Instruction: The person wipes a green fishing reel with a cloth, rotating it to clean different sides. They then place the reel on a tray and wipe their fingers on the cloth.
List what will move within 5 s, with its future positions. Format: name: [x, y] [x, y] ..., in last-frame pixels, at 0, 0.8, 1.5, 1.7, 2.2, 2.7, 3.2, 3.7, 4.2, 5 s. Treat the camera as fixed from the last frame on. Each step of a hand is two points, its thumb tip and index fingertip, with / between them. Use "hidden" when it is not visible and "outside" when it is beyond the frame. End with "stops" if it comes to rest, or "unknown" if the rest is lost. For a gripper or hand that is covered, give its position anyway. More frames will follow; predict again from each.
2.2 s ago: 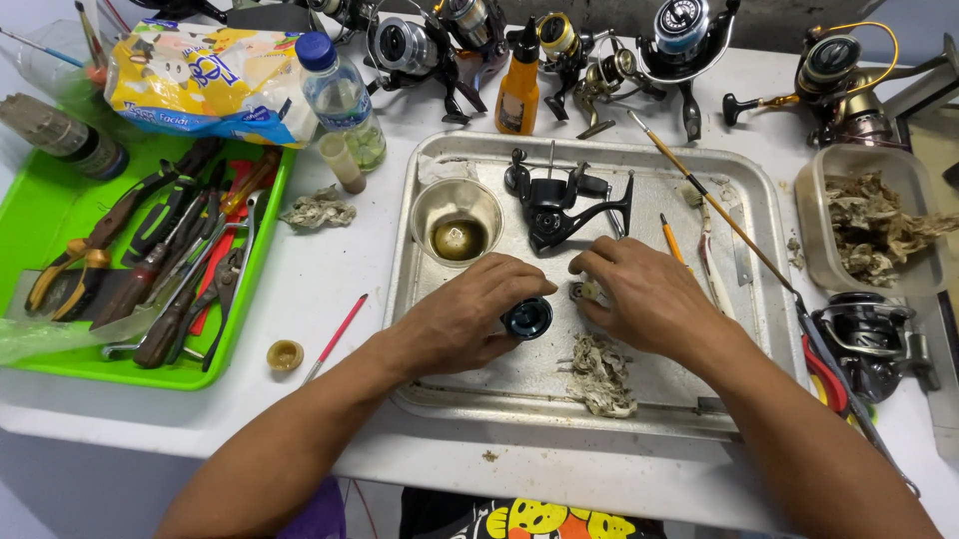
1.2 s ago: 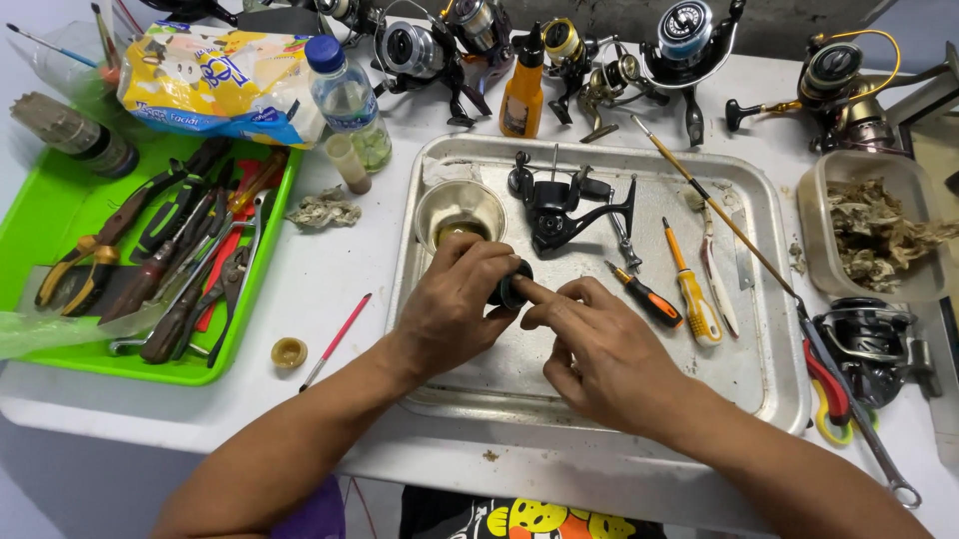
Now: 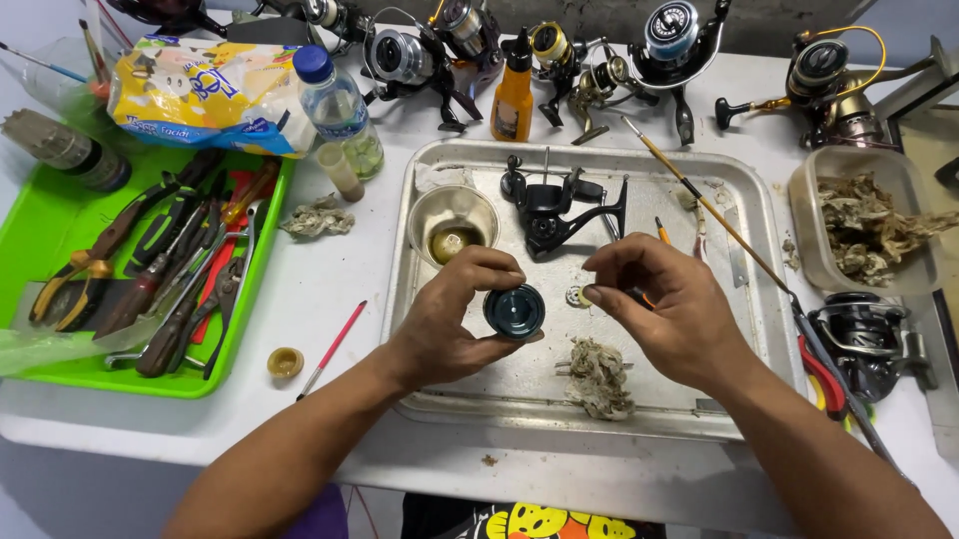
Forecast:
dark green reel spool: [515, 310] [516, 307] [522, 315] [530, 321] [543, 317] [542, 313] [533, 310] [490, 338] [465, 340] [470, 338]
stained crumpled cloth: [599, 379] [599, 379] [599, 379] [599, 379] [599, 379] [599, 379] [599, 379] [599, 379] [596, 385] [583, 349]
left hand: [533, 326]/[520, 280] [497, 267]/[540, 270] [506, 270]/[539, 266] [512, 274]/[544, 267] [548, 357]/[546, 283] [547, 347]/[548, 291] [548, 343]/[538, 271] [499, 364]/[499, 313] [475, 376]/[471, 313] [532, 362]/[566, 316]
right hand: [592, 296]/[588, 271] [548, 322]/[542, 300] [538, 342]/[537, 282] [528, 347]/[527, 284] [545, 340]/[545, 280] [543, 336]/[540, 280] [555, 335]/[550, 265] [616, 359]/[615, 338] [612, 368]/[619, 353] [615, 358]/[615, 341]

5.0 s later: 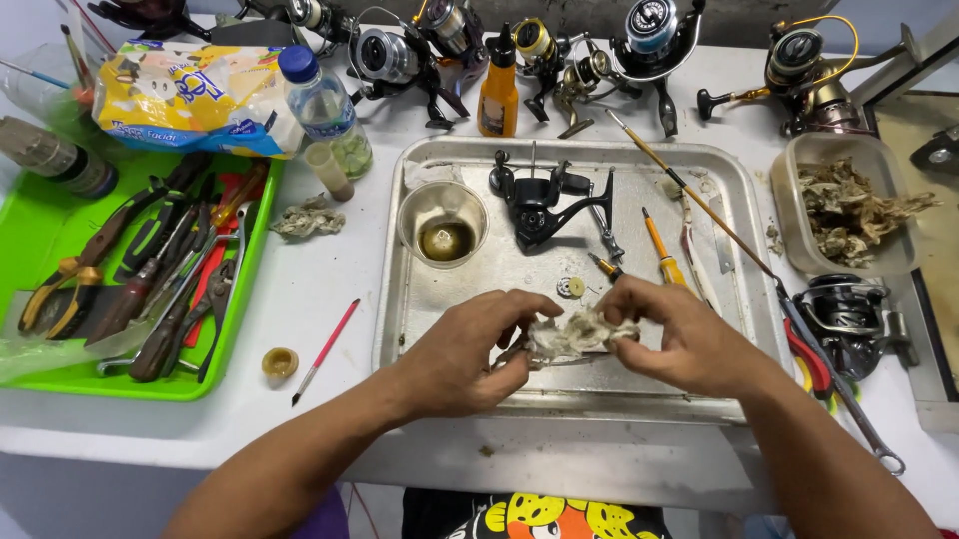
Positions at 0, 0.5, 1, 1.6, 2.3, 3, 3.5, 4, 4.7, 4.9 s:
dark green reel spool: [466, 328] [469, 326] [469, 326] [469, 326] [469, 326] [424, 332] [413, 322] stops
stained crumpled cloth: [577, 335] [612, 366] [632, 374] stops
clear plastic cup of brownish liquid: [442, 225] [442, 225] [442, 225] [442, 225] [442, 225] [442, 225] [442, 225] [448, 227] [536, 328] [536, 332]
small silver toothed washer: [565, 287] [565, 287] [565, 287] [565, 287] [565, 287] [565, 287] [566, 287] [574, 280] [550, 316] [540, 323]
left hand: [527, 352]/[560, 305] [573, 392]/[572, 368] [533, 330]/[536, 311] [525, 313]/[523, 297] [482, 284]/[469, 233] [430, 350]/[440, 324] [467, 272]/[422, 168] [469, 279]/[429, 163] [543, 385]/[555, 265] [544, 385]/[563, 275]
right hand: [609, 345]/[608, 330] [631, 379]/[625, 376] [586, 306]/[584, 275] [564, 290]/[569, 282] [591, 263]/[600, 261] [572, 303]/[576, 278] [568, 303]/[575, 278] [571, 296]/[580, 274] [557, 335]/[557, 312] [551, 348]/[553, 331]

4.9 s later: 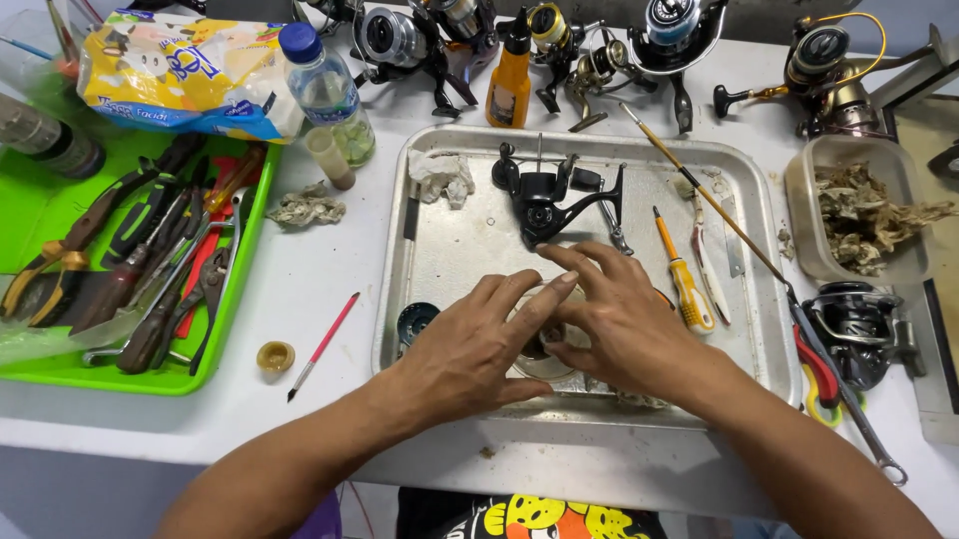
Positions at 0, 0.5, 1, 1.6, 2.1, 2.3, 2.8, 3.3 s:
small silver toothed washer: [547, 324] [521, 340] [521, 340] hidden hidden hidden hidden hidden
left hand: [547, 388]/[573, 276] [535, 388]/[556, 267] [529, 384]/[556, 267] [541, 381]/[568, 269] [547, 382]/[574, 275] [550, 380]/[577, 273] [545, 378]/[566, 270] [551, 379]/[573, 274]
right hand: [555, 349]/[558, 332] [611, 298]/[613, 286] [581, 306]/[588, 285] [548, 324]/[547, 320] [547, 321]/[551, 307] [551, 317]/[551, 306] [550, 314]/[546, 302] [547, 311]/[544, 303]

